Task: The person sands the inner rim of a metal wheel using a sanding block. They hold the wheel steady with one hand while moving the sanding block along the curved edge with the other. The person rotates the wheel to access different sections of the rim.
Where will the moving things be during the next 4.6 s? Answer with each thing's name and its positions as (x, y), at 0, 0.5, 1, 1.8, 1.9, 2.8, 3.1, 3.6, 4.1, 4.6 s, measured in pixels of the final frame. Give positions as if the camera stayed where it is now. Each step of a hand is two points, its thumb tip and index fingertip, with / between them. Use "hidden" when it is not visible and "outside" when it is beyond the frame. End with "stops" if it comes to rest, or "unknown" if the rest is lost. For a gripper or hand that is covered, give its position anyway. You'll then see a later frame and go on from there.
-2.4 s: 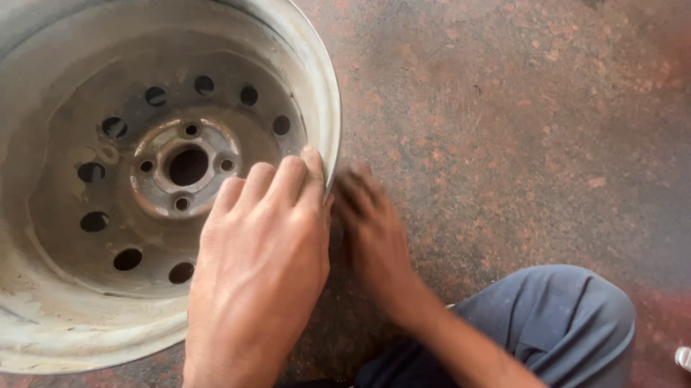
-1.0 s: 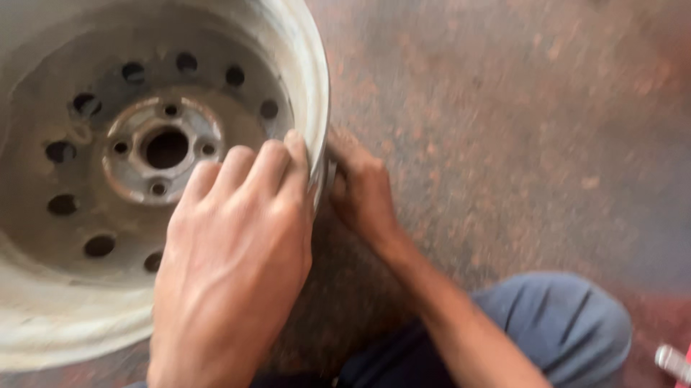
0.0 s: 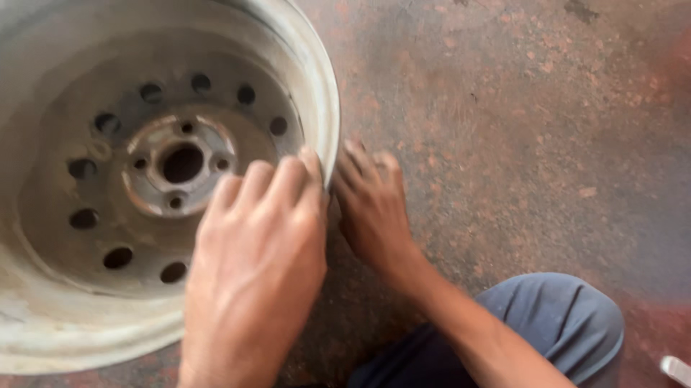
grey steel wheel rim with round holes: (173, 160) (171, 146) (169, 153) (158, 164) (167, 174) (172, 188) (160, 180) (153, 168) (153, 170) (163, 163)
small maroon sanding block: hidden hidden hidden (377, 185) (384, 200) hidden hidden hidden hidden (359, 127)
left hand: (299, 200)/(301, 173) (302, 197)/(300, 165) (304, 206)/(300, 150) (296, 197)/(289, 191) (285, 214)/(278, 203) (302, 227)/(298, 214) (335, 195)/(298, 225) (330, 183)/(303, 224) (325, 185)/(298, 221) (330, 196)/(298, 233)
right hand: (341, 189)/(322, 153) (329, 152)/(324, 134) (345, 195)/(324, 162) (396, 188)/(380, 170) (400, 203)/(385, 185) (351, 240)/(342, 208) (322, 205)/(320, 174) (325, 222)/(323, 185) (333, 208)/(326, 177) (337, 174)/(331, 151)

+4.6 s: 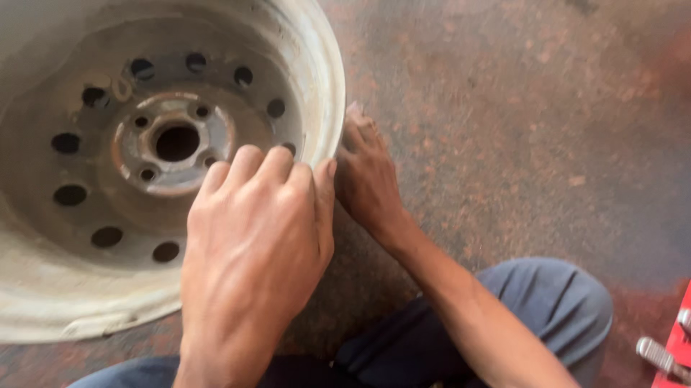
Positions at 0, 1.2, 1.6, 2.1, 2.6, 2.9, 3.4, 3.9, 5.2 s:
grey steel wheel rim with round holes: (167, 140) (167, 147) (172, 154) (182, 179) (180, 174) (176, 189) (177, 165) (181, 161) (191, 150)
left hand: (331, 173)/(299, 210) (325, 169)/(295, 209) (336, 174)/(301, 207) (308, 205)/(305, 190) (310, 220)/(301, 214) (308, 227)/(301, 218) (302, 224)/(293, 226) (306, 203)/(293, 207) (306, 204)/(287, 227)
right hand: (333, 157)/(327, 135) (320, 148)/(322, 127) (324, 170)/(324, 142) (342, 242)/(341, 200) (342, 215)/(327, 184) (341, 238)/(336, 200) (340, 193)/(334, 151) (331, 225)/(331, 186) (336, 200)/(332, 155)

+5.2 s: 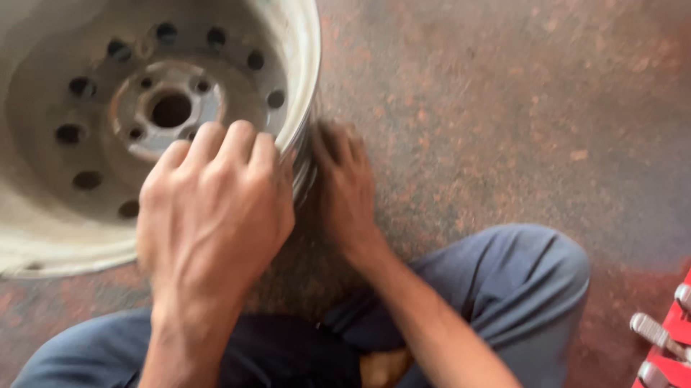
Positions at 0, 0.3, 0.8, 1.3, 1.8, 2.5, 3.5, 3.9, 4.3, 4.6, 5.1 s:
grey steel wheel rim with round holes: (162, 108) (156, 110) (147, 121) (157, 144) (154, 137) (155, 128) (149, 103) (142, 102) (152, 108) (156, 108) (157, 117)
small maroon sanding block: hidden hidden hidden hidden hidden hidden (338, 93) (338, 100) (339, 82) (339, 99) (340, 127)
left hand: (275, 166)/(257, 188) (273, 166)/(256, 182) (283, 175)/(261, 186) (302, 142)/(296, 139) (286, 191)/(266, 198) (286, 157)/(277, 154) (305, 129)/(280, 162) (304, 130)/(278, 164) (309, 135)/(281, 167) (310, 129)/(283, 160) (310, 127)/(283, 154)
right hand: (322, 174)/(318, 130) (324, 170)/(314, 131) (332, 167)/(314, 134) (316, 184)/(315, 146) (323, 172)/(314, 131) (328, 198)/(320, 162) (316, 142)/(313, 115) (311, 140)/(311, 113) (318, 126)/(314, 99) (316, 165)/(311, 129) (325, 164)/(315, 133)

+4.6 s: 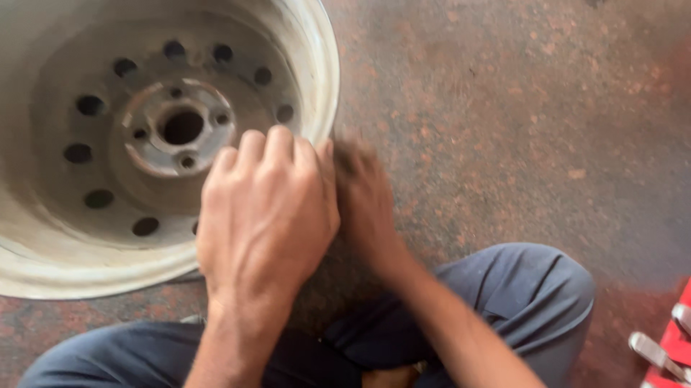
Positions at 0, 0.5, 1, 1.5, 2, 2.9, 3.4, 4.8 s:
grey steel wheel rim with round holes: (173, 125) (173, 135) (175, 127) (247, 88) (244, 144) (215, 156) (193, 117) (379, 97)
small maroon sanding block: (349, 111) (350, 139) (350, 168) (380, 169) (368, 175) (386, 144) (395, 130) hidden
left hand: (324, 148)/(296, 176) (324, 146)/(296, 171) (303, 148)/(297, 149) (312, 132)/(287, 155) (354, 188)/(329, 194) (325, 198)/(324, 195) (333, 185)/(310, 184) outside/(13, 51)
right hand: (325, 177)/(321, 142) (334, 177)/(325, 146) (356, 178)/(345, 151) (381, 183)/(376, 154) (369, 189)/(367, 159) (361, 214)/(349, 177) (404, 123)/(396, 113) (565, 77)/(526, 52)

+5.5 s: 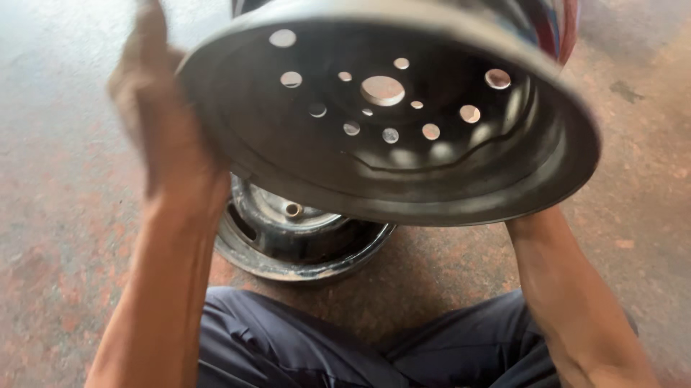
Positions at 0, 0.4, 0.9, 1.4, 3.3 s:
grey steel wheel rim with round holes: (387, 97) (361, 94) (364, 127) (307, 150) (289, 100)
small maroon sanding block: hidden hidden (519, 200) (385, 193) (311, 234)
left hand: (146, 19)/(176, 83) (196, 43)/(187, 54) (250, 105)/(212, 131) (212, 102)/(193, 93) (170, 51)/(155, 55)
right hand: (529, 76)/(505, 67) (525, 79)/(503, 67) (542, 209)/(524, 187) (408, 189)/(404, 186) (322, 260)/(320, 195)

